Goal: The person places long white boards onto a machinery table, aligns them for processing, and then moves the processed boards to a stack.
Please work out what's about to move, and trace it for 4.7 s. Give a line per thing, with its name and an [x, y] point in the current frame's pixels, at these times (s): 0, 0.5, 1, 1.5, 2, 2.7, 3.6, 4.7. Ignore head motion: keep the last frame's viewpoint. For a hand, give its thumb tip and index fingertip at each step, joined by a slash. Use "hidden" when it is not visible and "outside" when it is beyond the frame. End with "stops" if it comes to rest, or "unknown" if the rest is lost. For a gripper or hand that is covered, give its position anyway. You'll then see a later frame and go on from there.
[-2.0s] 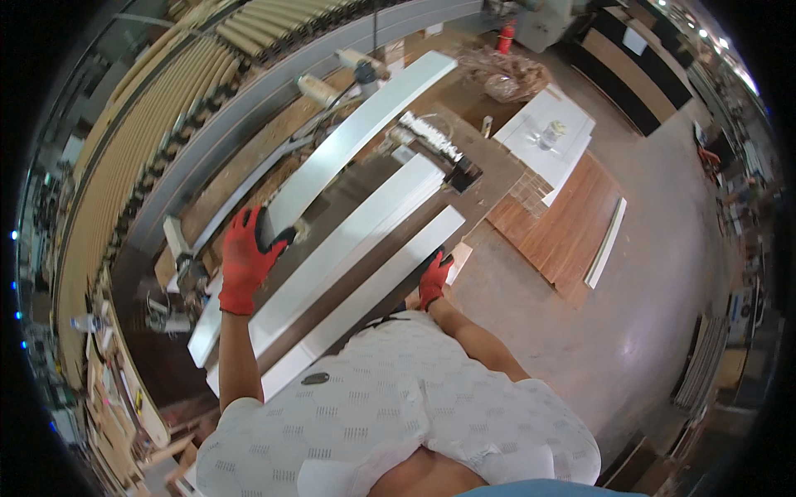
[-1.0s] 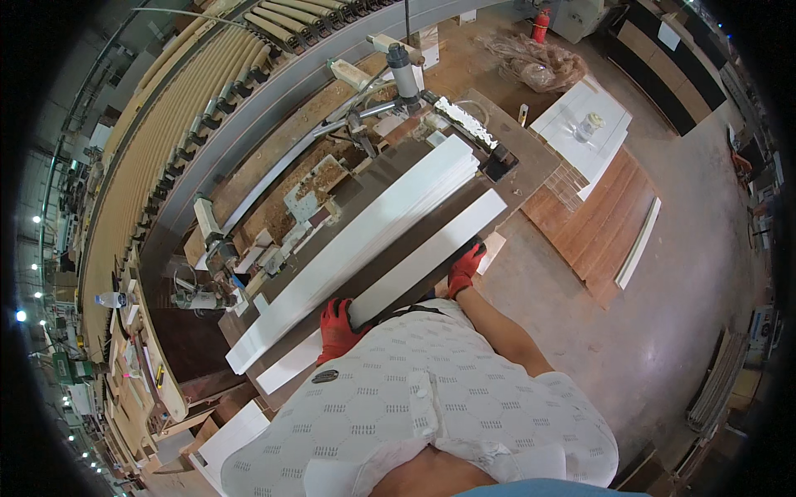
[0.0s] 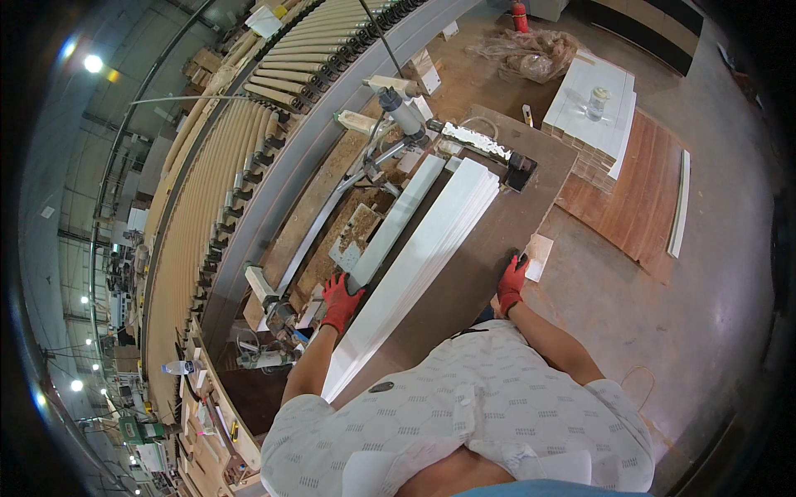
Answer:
left hand: [363, 291]/[345, 274] [367, 290]/[353, 271] [367, 279]/[351, 262] [372, 282]/[352, 264] [373, 280]/[355, 262] [372, 277]/[353, 258] [369, 274]/[350, 256] [371, 282]/[353, 263]
right hand: [513, 254]/[522, 251] [514, 256]/[524, 252] [513, 257]/[524, 253] [519, 255]/[530, 251] [529, 242]/[534, 240] [535, 217]/[541, 221] [532, 215]/[537, 219] [536, 223]/[541, 225]

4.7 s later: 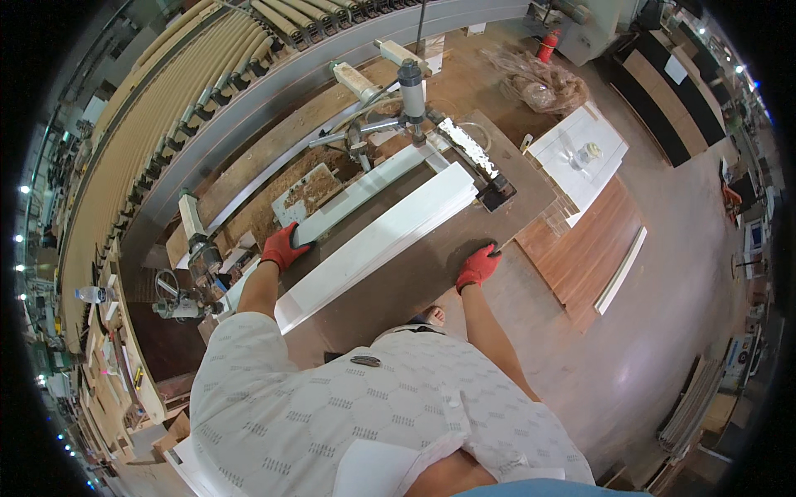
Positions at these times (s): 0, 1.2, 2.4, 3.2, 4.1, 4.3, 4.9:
long white board: [327, 216] [339, 185] [378, 285] [275, 310] [299, 295] [310, 297] [312, 299]
left hand: [307, 248]/[295, 222] [307, 241]/[276, 211] [220, 312]/[194, 309] [241, 320]/[216, 312] [186, 327]/[140, 309] [187, 338]/[138, 316] [136, 360]/[141, 322]
right hand: [491, 243]/[493, 246] [490, 238]/[492, 246] [580, 238]/[577, 201] [486, 264]/[459, 209] [505, 224]/[516, 234] stops

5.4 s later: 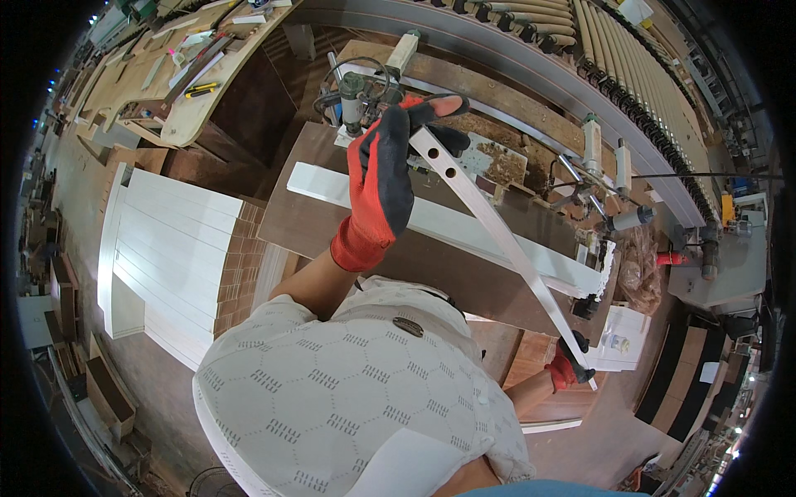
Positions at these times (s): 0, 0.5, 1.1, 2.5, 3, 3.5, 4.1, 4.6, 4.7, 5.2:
long white board: [522, 263] [524, 264] [500, 260] [483, 228] [491, 232] [481, 222] [482, 228] [470, 228] [465, 226] [451, 227]
bundle of long white boards: [453, 231] [453, 231] [453, 231] [453, 231] [488, 245] [478, 235] [480, 238] [466, 237] [460, 235] [447, 236]
left hand: [383, 108]/[445, 102] [383, 109]/[449, 103] [386, 132]/[400, 108] [263, 144]/[292, 144] [283, 149]/[307, 144] [280, 157]/[282, 146] [284, 150]/[288, 145] [298, 197]/[293, 184] [297, 196]/[293, 181] [281, 176]/[284, 152]
right hand: [583, 338]/[583, 348] [580, 337]/[581, 348] [597, 348]/[588, 336] [606, 276]/[603, 267] [605, 281]/[603, 269] [591, 278]/[590, 266] [596, 281]/[594, 270] [564, 298]/[568, 291] [562, 291]/[570, 281] [543, 299]/[559, 279]

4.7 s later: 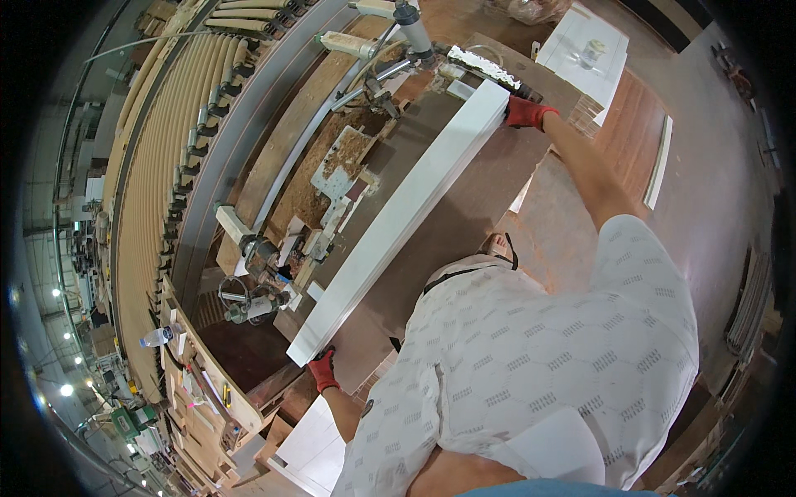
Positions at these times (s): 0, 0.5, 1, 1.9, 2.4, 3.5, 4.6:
long white board: [397, 214] [394, 227] [405, 224] [397, 230] [379, 234] [372, 274] [454, 383]
bundle of long white boards: [404, 221] [402, 235] [411, 232] [399, 240] [386, 257] [377, 290] [459, 389]
left hand: [332, 347]/[319, 345] [313, 352]/[294, 344] [324, 347]/[302, 336] [328, 348]/[324, 341] [293, 336]/[294, 324] [363, 303]/[368, 292] [452, 444]/[442, 434]
right hand: [501, 119]/[494, 104] [503, 146]/[487, 119] [512, 147]/[499, 113] [541, 110]/[529, 100] [512, 130]/[496, 92] [435, 259]/[415, 235] [471, 248]/[457, 229]

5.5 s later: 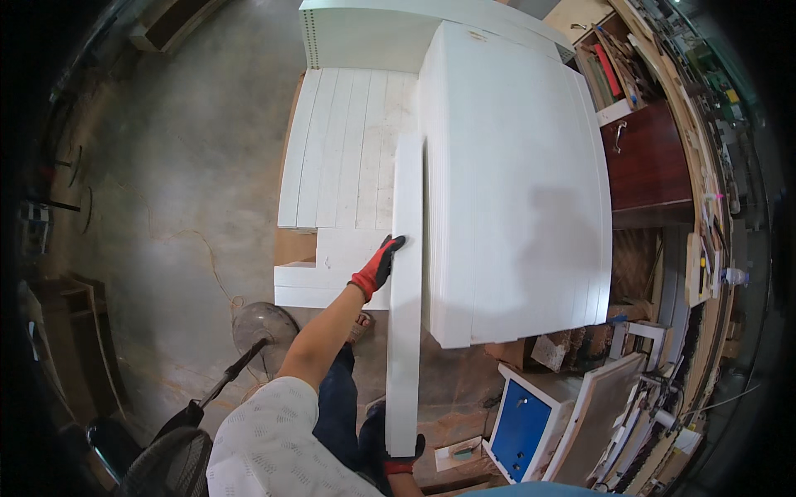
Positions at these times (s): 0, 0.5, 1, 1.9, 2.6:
long white board: [407, 280] [426, 209] [424, 193] [419, 213] hidden
bundle of long white boards: [404, 280] [418, 209] [416, 193] [410, 211] hidden
left hand: [401, 242]/[399, 228] [406, 185]/[408, 181] [400, 186]/[409, 182] [380, 287]/[391, 300] outside/[551, 487]
right hand: [427, 436]/[406, 415] [388, 341]/[410, 329] [384, 331]/[397, 322] [430, 378]/[412, 371] outside/[346, 494]

